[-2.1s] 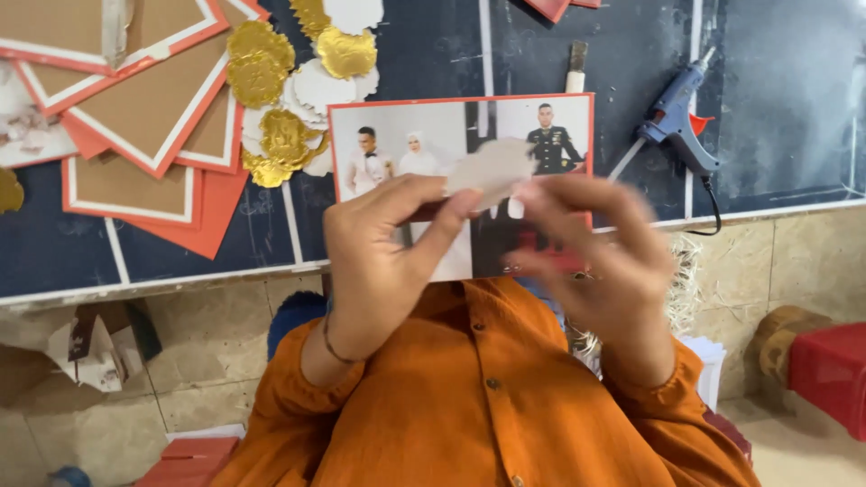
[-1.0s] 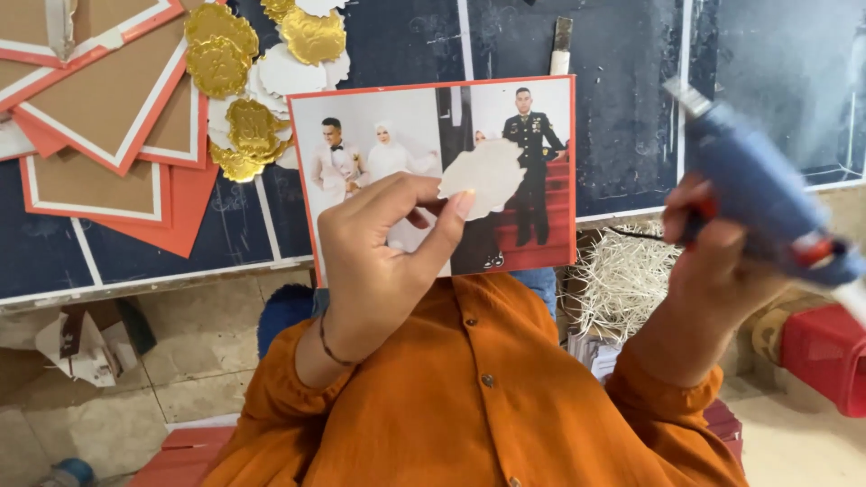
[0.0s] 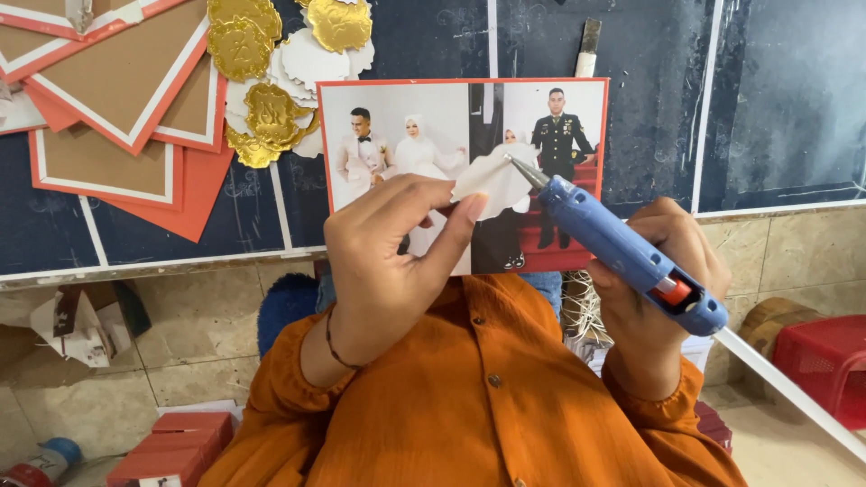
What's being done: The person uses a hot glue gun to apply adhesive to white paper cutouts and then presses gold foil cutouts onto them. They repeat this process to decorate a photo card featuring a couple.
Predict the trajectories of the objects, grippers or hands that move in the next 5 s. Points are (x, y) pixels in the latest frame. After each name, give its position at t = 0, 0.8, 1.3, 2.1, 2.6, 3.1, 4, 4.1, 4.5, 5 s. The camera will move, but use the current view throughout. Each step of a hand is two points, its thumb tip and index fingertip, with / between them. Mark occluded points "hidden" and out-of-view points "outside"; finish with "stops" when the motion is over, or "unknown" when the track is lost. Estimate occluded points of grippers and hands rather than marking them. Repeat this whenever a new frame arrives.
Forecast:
blue hot glue gun: (626, 249) (639, 267) (629, 251) (656, 236) (710, 86) (696, 94) stops
gold foil seal with white back: (495, 181) (469, 167) (478, 181) (454, 167) (462, 183) (476, 176) stops
left hand: (475, 199)/(457, 206) (449, 187)/(426, 216) (452, 201)/(435, 215) (430, 190)/(412, 211) (432, 192)/(430, 227) (453, 200)/(460, 220) (430, 170)/(422, 185) stops
right hand: (595, 269)/(624, 249) (605, 284)/(632, 257) (593, 268)/(626, 246) (618, 237)/(650, 244) (711, 145)/(732, 95) (464, 221)/(487, 204) (502, 187)/(517, 204) (502, 188)/(518, 205) (499, 189)/(519, 212) (500, 189)/(520, 213)

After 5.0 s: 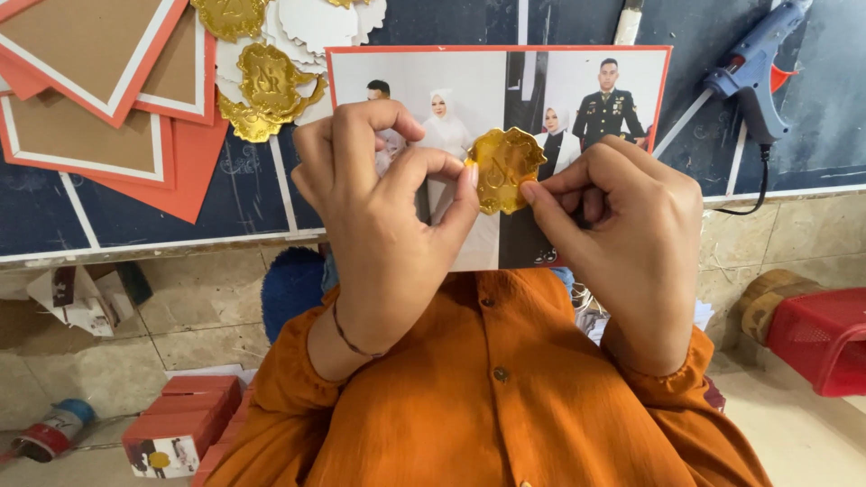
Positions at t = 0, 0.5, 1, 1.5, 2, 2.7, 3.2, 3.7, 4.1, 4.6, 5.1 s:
blue hot glue gun: (751, 65) (751, 65) (751, 65) (751, 65) (751, 65) (751, 65) (751, 65) (751, 65) (808, 69) outside outside
gold foil seal with white back: (505, 170) (502, 173) (512, 170) (519, 168) outside hidden hidden hidden hidden hidden hidden
red-bordered couple photo card: (495, 158) (495, 158) (495, 158) (514, 163) outside hidden hidden hidden hidden hidden hidden
gold foil seal with white back: hidden hidden hidden hidden outside (374, 49) (565, 110) (521, 188) (736, 367) (789, 355) (826, 351)
left hand: (463, 159)/(451, 183) (499, 146)/(435, 83) (659, 116)/outside unknown
right hand: (533, 180)/(557, 209) (567, 172)/(538, 134) (624, 166)/(665, 141) (638, 174)/(651, 147) outside (512, 85)/(513, 33) (568, 108)/(580, 121) (761, 99)/(816, 43) (786, 123)/(832, 79) outside (856, 210)/outside

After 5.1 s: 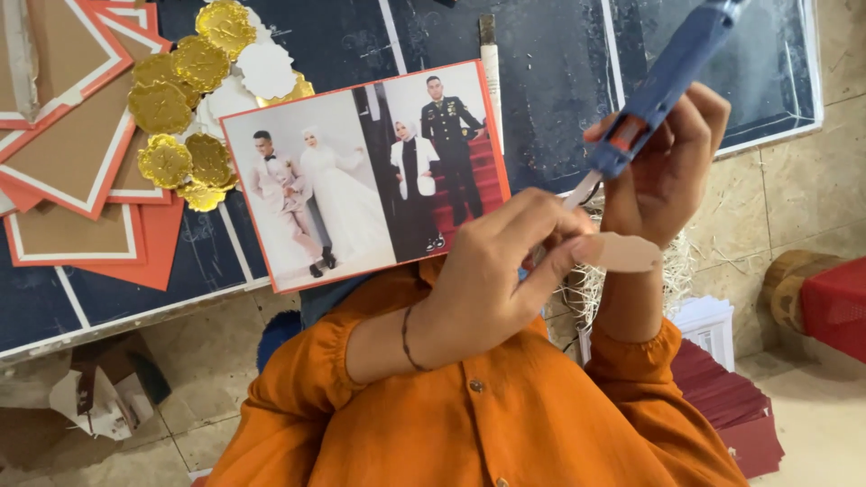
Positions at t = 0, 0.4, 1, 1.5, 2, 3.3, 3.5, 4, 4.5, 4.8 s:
blue hot glue gun: (663, 88) (677, 27) (615, 152) (535, 203) (534, 202) (524, 185) (524, 187) (521, 196) (553, 63) (535, 48)
gold foil seal with white back: (618, 252) (565, 204) (394, 144) (375, 159) (366, 151) (355, 149) (352, 148) (332, 147) (479, 251) (541, 269)
left hand: (585, 245)/(582, 246) (515, 202)/(524, 193) (358, 157)/(367, 156) (343, 169)/(352, 172) (333, 161)/(340, 160) (323, 160)/(329, 159) (317, 158)/(326, 158) (293, 165)/(305, 157) (446, 229)/(457, 222) (506, 244)/(522, 244)
right hand: (618, 136)/(643, 95) (649, 44)/(671, 3) (579, 175)/(584, 147) (489, 223)/(532, 193) (489, 221)/(543, 202) (468, 203)/(535, 190) (469, 205)/(538, 191) (467, 213)/(538, 204) (503, 93)/(566, 74) (488, 76)/(554, 60)

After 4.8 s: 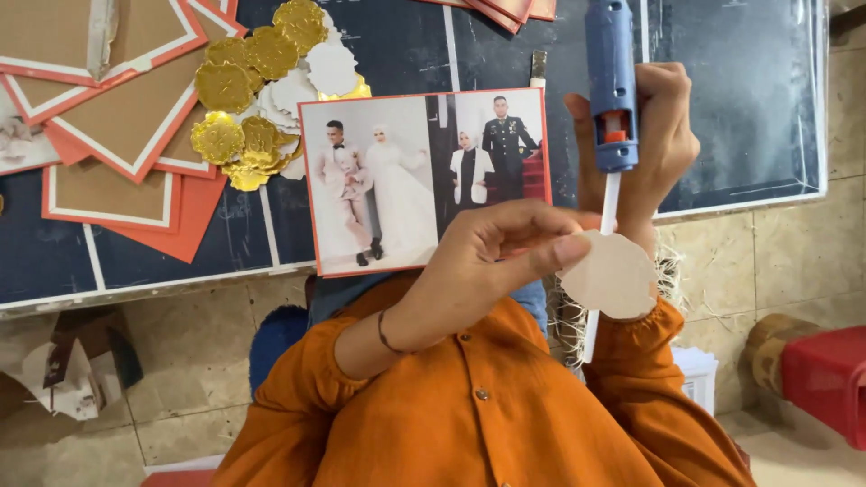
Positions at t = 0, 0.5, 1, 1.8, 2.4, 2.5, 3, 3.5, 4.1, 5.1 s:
blue hot glue gun: (612, 81) (601, 94) (624, 74) (606, 111) stops
gold foil seal with white back: (608, 275) (621, 272) (606, 236) (428, 156) (442, 154) (435, 165) (435, 179) (430, 177) (430, 176) hidden
left hand: (579, 247)/(588, 251) (584, 246)/(589, 245) (561, 220)/(563, 210) (403, 169)/(392, 180) (399, 175)/(389, 164) (398, 174)/(389, 169) (414, 183)/(385, 197) (410, 178)/(385, 198) (413, 182)/(382, 202) (540, 193)/(534, 63)
right hand: (572, 98)/(626, 95) (565, 107)/(618, 105) (584, 85)/(635, 92) (568, 151)/(579, 134) (473, 166)/(480, 167) (466, 174)/(470, 175) (459, 179)/(468, 193) (453, 176)/(470, 195) (452, 176)/(471, 197) (588, 141)/(588, 131)

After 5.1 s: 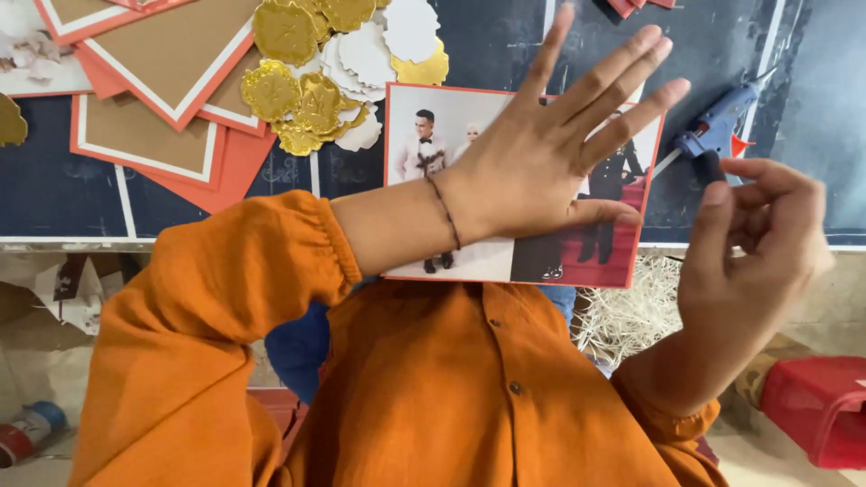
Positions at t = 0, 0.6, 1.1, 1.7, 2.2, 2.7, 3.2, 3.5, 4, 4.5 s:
blue hot glue gun: (720, 124) (720, 124) (720, 124) (720, 124) (720, 124) (720, 124) (841, 122) (855, 239) (746, 293) (742, 289)
gold foil seal with white back: hidden (554, 192) (666, 4) hidden hidden hidden hidden hidden hidden hidden
red-bordered couple photo card: (518, 187) (551, 186) (654, 11) hidden hidden hidden hidden hidden hidden hidden
gold foil seal with white back: hidden outside (329, 5) (315, 2) (577, 196) (624, 223) (639, 203) (653, 202) (633, 205) (631, 203)
left hand: (652, 232)/(684, 82) (365, 13)/outside outside/(293, 27) outside/(275, 4) (566, 275)/(566, 236) (603, 231)/(582, 233) (618, 216)/(590, 228) (630, 216)/(603, 224) (614, 219)/(592, 219) (606, 219)/(589, 219)
right hand: (722, 183)/(722, 171) (651, 200)/(661, 201) (790, 12)/(767, 47) outside (616, 195)/(599, 232) (734, 160)/(772, 131) (798, 167)/(816, 137) (789, 272)/(840, 215) (700, 304)/(717, 276) (698, 300)/(717, 279)

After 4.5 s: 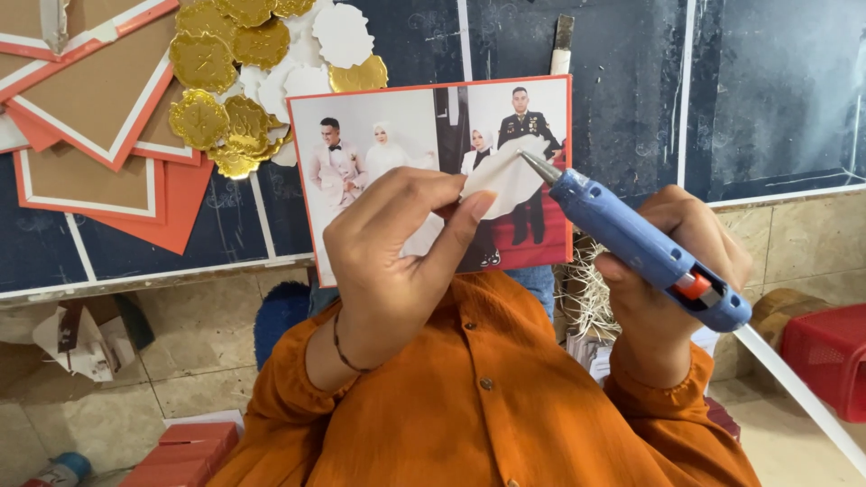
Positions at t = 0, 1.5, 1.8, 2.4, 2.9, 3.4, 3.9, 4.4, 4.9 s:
blue hot glue gun: (645, 249) (637, 252) (631, 256) (696, 98) (667, 81) stops
gold foil seal with white back: (505, 177) (482, 184) (471, 178) (448, 161) (443, 157) (416, 165) (454, 177) (443, 190) (440, 188)
left hand: (478, 196)/(469, 199) (453, 202)/(444, 207) (441, 199)/(434, 199) (421, 179)/(408, 197) (423, 180)/(406, 176) (408, 205)/(422, 199) (397, 188)/(391, 193) (410, 201)/(391, 216) (408, 194)/(390, 216)
right hand: (600, 266)/(635, 242) (587, 265)/(634, 250) (580, 266)/(635, 254) (647, 127)/(720, 129) (697, 102)/(733, 57) (461, 194)/(468, 195) (492, 195)/(501, 202) (473, 195)/(484, 215) (471, 189)/(484, 216)

